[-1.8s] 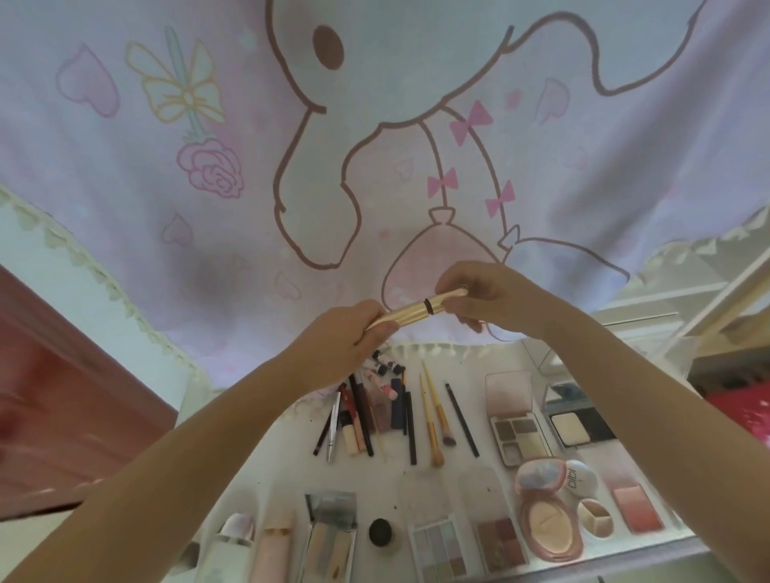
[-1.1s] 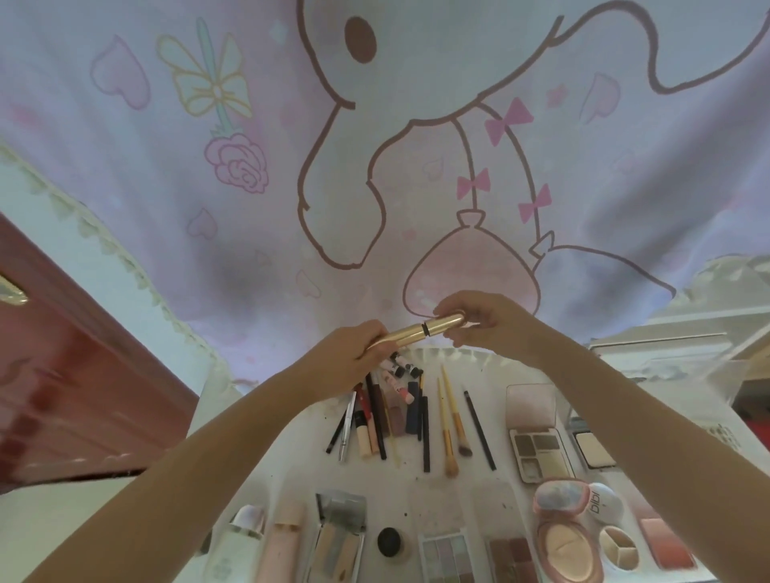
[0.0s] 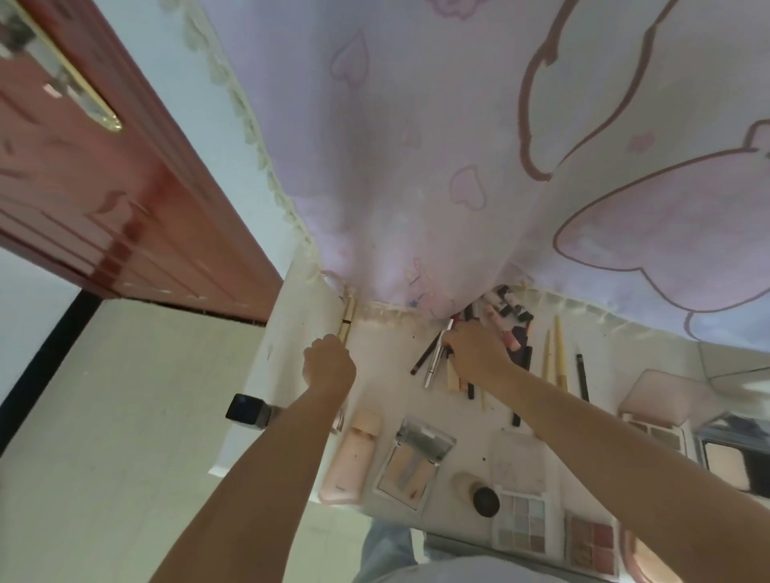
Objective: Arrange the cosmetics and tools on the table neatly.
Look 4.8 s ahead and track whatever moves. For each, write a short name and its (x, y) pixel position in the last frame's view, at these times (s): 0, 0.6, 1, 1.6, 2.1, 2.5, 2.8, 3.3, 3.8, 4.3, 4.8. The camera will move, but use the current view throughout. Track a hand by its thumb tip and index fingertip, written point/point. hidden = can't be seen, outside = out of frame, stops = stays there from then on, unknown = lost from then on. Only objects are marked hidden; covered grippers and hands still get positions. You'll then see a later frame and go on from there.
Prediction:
gold cosmetic pen: (344, 329) (338, 341) (341, 338) (340, 346) stops
silver cosmetic pen: (437, 357) (427, 361) (426, 352) (513, 289) (626, 173) (624, 127) (595, 137) (588, 118) (459, 233) (371, 332) (363, 339)
beige concealer tube with black cap: (452, 376) (452, 376) (452, 376) (452, 376) (452, 376) (452, 376) (452, 376) (452, 376) (452, 376) (452, 376) (436, 364)
left hand: (339, 349)/(326, 346) (330, 353)/(310, 350) (338, 348)/(318, 344) (489, 293)/(483, 331) (587, 208)/(565, 246) (599, 147)/(581, 113) (605, 110)/(595, 83) (513, 199)/(499, 189) (447, 249)/(425, 241) (360, 354)/(356, 352) (375, 419)/(360, 391)
right hand: (457, 350)/(444, 342) (436, 322)/(418, 307) (450, 333)/(438, 331) (548, 239)/(535, 250) (711, 146)/(735, 162) (708, 86)/(724, 95) (690, 87)/(714, 140) (640, 132)/(677, 76) (532, 236)/(533, 168) (463, 350)/(461, 353) (448, 345)/(431, 336)

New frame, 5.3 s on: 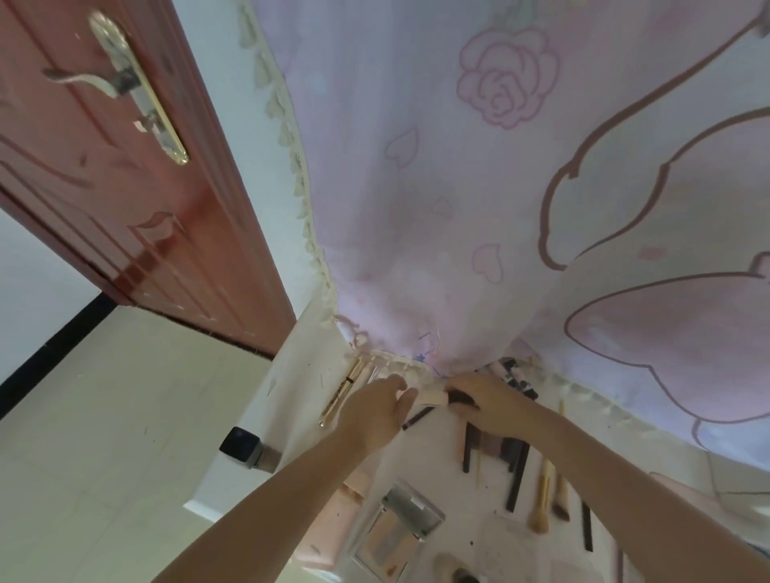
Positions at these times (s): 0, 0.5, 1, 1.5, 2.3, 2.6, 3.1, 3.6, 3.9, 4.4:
beige concealer tube with black cap: (443, 397) (590, 311) (678, 345) (625, 359) (577, 324) (545, 329) (478, 356) (409, 367) (385, 381) (383, 382)
left hand: (412, 383)/(404, 382) (559, 272)/(556, 309) (611, 267)/(628, 321) (582, 351)/(602, 335) (538, 329)/(537, 323) (505, 335)/(502, 328) (453, 366)/(445, 362) (360, 420)/(349, 395) (350, 437)/(339, 406) (346, 441)/(338, 412)
right hand: (443, 401)/(440, 398) (619, 250)/(617, 302) outside/(717, 309) (675, 325)/(639, 386) (614, 319)/(597, 303) (582, 337)/(584, 303) (506, 351)/(499, 351) (408, 361)/(411, 358) (383, 373)/(389, 372) (381, 374)/(385, 370)

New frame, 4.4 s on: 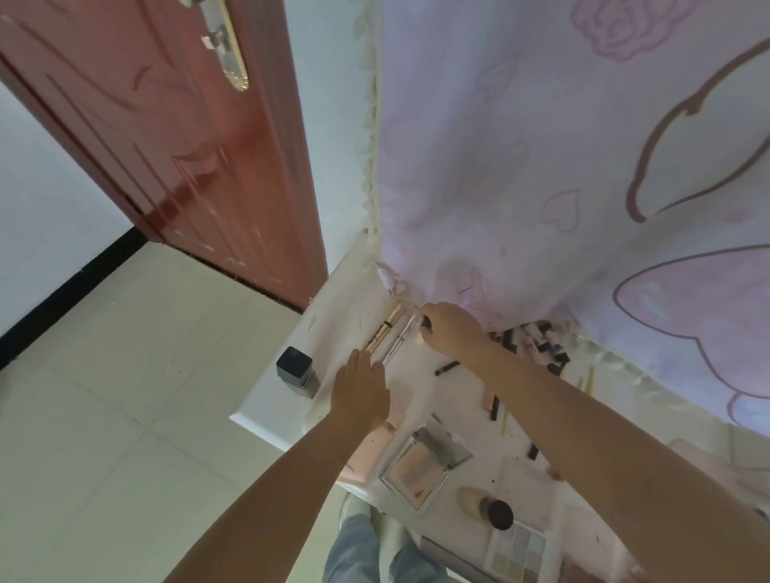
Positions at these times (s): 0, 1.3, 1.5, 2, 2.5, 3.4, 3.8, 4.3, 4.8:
peach and brown lip gloss tube: hidden (500, 382) (528, 380) (545, 322) (634, 326) (641, 311) (623, 305) (591, 312) (538, 326)
left hand: (386, 378)/(378, 353) (396, 372)/(387, 338) (409, 365)/(401, 334) (541, 315)/(567, 326) (639, 308)/(618, 323) (626, 300)/(613, 298) (599, 300)/(567, 300) (571, 310)/(543, 312) (531, 329)/(499, 333)
right hand: (424, 321)/(426, 319) (495, 405)/(499, 414) (523, 410)/(523, 423) (567, 374)/(566, 397) (678, 283)/(683, 352) (703, 301)/(693, 341) (669, 315)/(669, 283) (639, 305)/(640, 323) (578, 315)/(582, 329)

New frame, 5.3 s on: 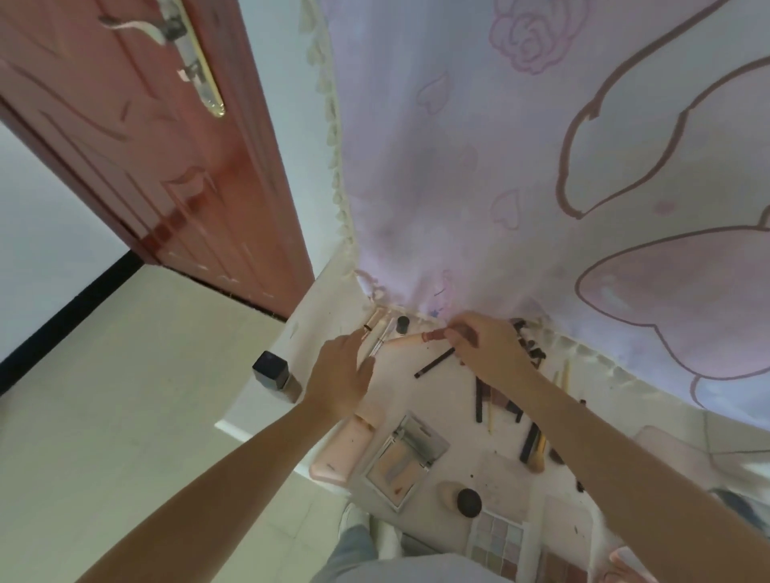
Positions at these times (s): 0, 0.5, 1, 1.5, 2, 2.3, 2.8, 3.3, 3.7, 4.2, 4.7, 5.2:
peach and brown lip gloss tube: (419, 338) (395, 342) (396, 334) stops
pink lip gloss tube: hidden hidden hidden hidden (513, 358) (523, 355) (622, 291) (655, 268) (517, 230) (619, 259) (500, 304) (419, 354)
left hand: (380, 353)/(365, 332) (361, 369)/(355, 350) (362, 371)/(350, 343) (373, 377)/(367, 354) (459, 376)/(460, 350) (499, 357)/(497, 328) (608, 281)/(584, 304) (628, 243)/(615, 282) (518, 204)/(507, 253) (577, 238)/(574, 287) (496, 305)/(510, 307) (424, 348)/(415, 349)
right hand: (447, 327)/(442, 326) (398, 327)/(395, 322) (392, 326)/(398, 320) (490, 362)/(495, 368) (531, 371)/(529, 361) (546, 359)/(536, 355) (665, 257)/(655, 306) (679, 237)/(692, 279) outside (694, 250)/(687, 279) (519, 308)/(538, 311) (449, 341)/(439, 344)

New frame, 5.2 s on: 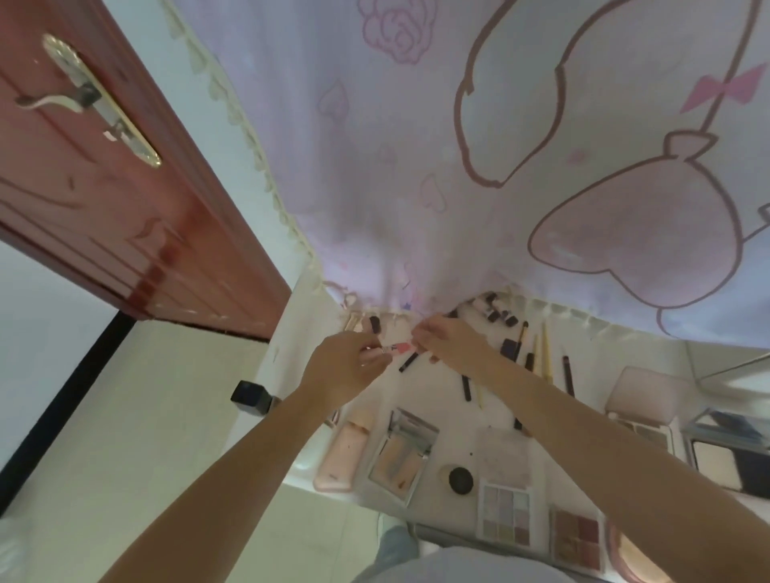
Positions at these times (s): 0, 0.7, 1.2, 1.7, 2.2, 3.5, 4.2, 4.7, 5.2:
peach and brown lip gloss tube: (369, 336) (369, 336) (369, 336) (369, 336) (386, 324) (404, 352) stops
pink lip gloss tube: (387, 351) (370, 365) (370, 356) (369, 353) hidden (359, 360) (359, 360) (359, 360) hidden
red eyeliner pen: (443, 337) (443, 337) (443, 337) (443, 337) (474, 333) (543, 293) (474, 316) (388, 304) (304, 332)
left hand: (387, 344)/(382, 347) (368, 355)/(354, 368) (366, 354)/(354, 356) (363, 353)/(360, 334) (370, 334)/(357, 322) (367, 298)/(346, 324) (411, 317)/(402, 328) (349, 297)/(355, 300) (288, 295)/(301, 296)
right hand: (414, 332)/(406, 337) (424, 415)/(437, 404) (419, 408)/(434, 397) (435, 338)/(445, 329) (483, 331)/(494, 346) (570, 299)/(574, 320) (504, 315)/(500, 329) (409, 310)/(423, 328) (296, 351)/(307, 360)

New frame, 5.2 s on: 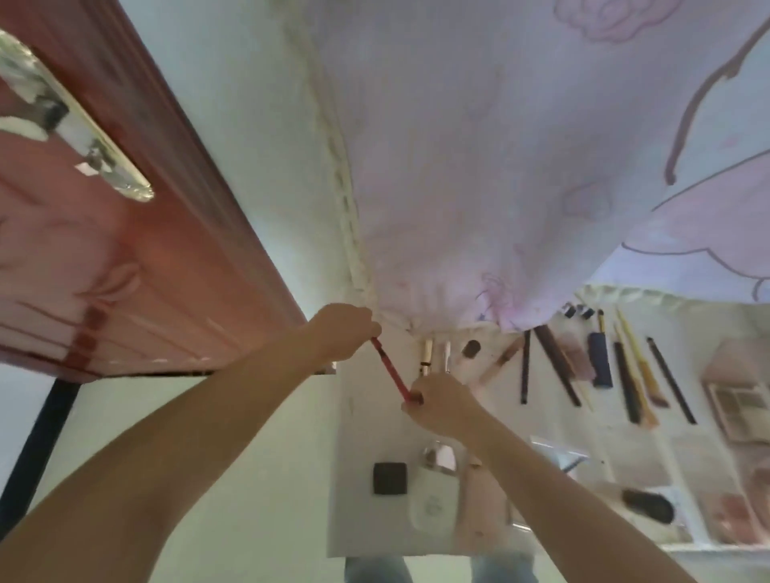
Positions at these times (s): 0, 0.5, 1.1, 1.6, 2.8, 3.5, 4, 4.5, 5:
red eyeliner pen: (392, 370) (396, 367) (422, 375) stops
brown makeup pencil with silver cap: (558, 353) (558, 353) (558, 353) (556, 350) (620, 244) outside outside outside outside
left hand: (363, 331)/(372, 328) (378, 324)/(384, 339) (392, 334)/(405, 329) (502, 317)/(511, 304) (653, 222)/(670, 241) outside outside outside outside
right hand: (400, 398)/(407, 403) (404, 398)/(406, 402) (450, 399)/(453, 412) (580, 360)/(575, 352) (755, 265)/(723, 276) outside outside outside outside

